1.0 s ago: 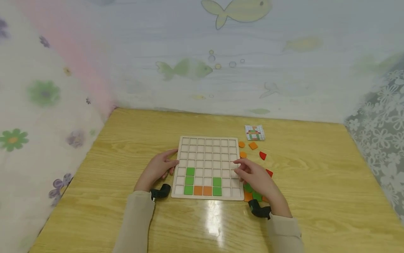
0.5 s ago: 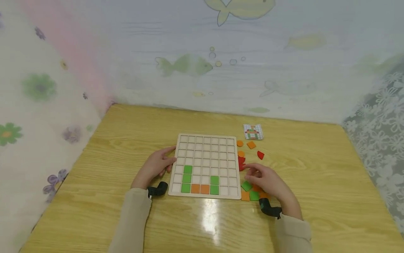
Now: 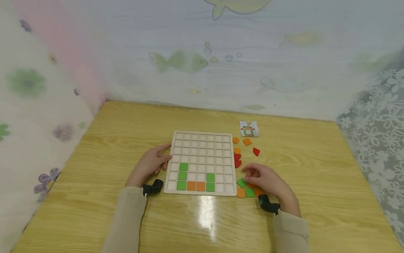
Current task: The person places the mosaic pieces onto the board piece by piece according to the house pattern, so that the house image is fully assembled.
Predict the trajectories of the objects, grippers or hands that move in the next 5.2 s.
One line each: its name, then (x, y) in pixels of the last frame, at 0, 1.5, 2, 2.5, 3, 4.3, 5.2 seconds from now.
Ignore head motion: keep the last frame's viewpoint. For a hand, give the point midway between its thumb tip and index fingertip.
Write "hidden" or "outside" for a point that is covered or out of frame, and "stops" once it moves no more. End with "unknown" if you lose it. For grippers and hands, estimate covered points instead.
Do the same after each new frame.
green square tile: (242, 183) (241, 179) (240, 176) (239, 172) (235, 170) (216, 165) (210, 168)
right hand: (241, 176) (239, 180) (236, 176) (236, 172) (232, 170) (214, 164) (208, 167)

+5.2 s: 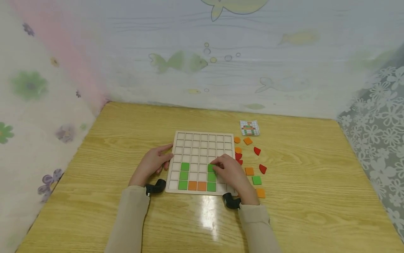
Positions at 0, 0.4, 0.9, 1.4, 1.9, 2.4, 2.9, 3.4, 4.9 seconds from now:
orange square tile: (249, 171) (249, 171) (249, 171) (249, 171) (249, 171) (249, 171) (249, 171) (249, 170) (235, 160)
right hand: (209, 167) (210, 166) (211, 165) (216, 162) (231, 157) (244, 160) (247, 167) (245, 171) (232, 157)

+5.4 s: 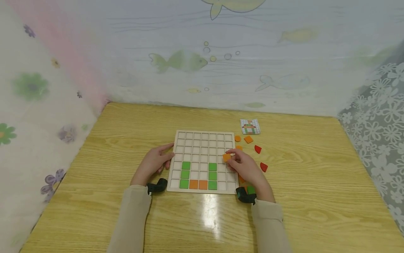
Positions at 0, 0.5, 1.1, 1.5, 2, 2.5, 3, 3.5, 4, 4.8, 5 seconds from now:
orange square tile: (227, 157) (218, 159) (208, 152) (207, 151) (204, 151) (195, 153) (191, 156) (189, 157) stops
right hand: (224, 157) (217, 157) (206, 152) (205, 150) (203, 152) (194, 152) (190, 155) (189, 157) (189, 158) (187, 156) (190, 154)

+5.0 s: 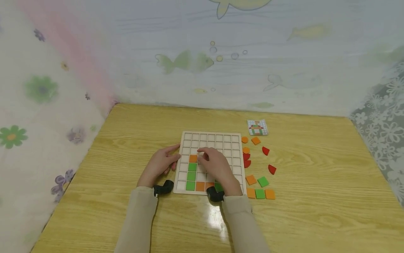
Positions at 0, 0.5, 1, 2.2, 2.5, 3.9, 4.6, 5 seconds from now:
orange square tile: (251, 180) (251, 180) (251, 180) (251, 180) (251, 180) (249, 174) (247, 166) (239, 165)
right hand: (196, 155) (193, 156) (197, 164) (233, 167) (240, 168) (246, 176) (244, 165) (236, 164)

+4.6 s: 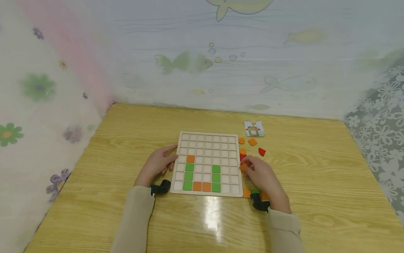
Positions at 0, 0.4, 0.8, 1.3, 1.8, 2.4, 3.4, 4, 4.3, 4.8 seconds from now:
orange square tile: (244, 167) (236, 166) (228, 166) (225, 163) (218, 157) (204, 157) (200, 159) stops
right hand: (241, 166) (233, 165) (226, 164) (223, 160) (216, 156) (203, 156) stops

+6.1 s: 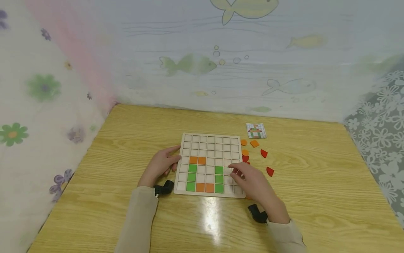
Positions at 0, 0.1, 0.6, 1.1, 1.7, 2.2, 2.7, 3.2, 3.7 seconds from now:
orange square tile: (249, 192) (249, 192) (249, 192) (250, 194) (250, 196) (250, 193) (251, 189) (250, 184) (243, 174)
right hand: (227, 171) (231, 172) (246, 186) (246, 192) (246, 198) (246, 194) (247, 189) (247, 183) (239, 174)

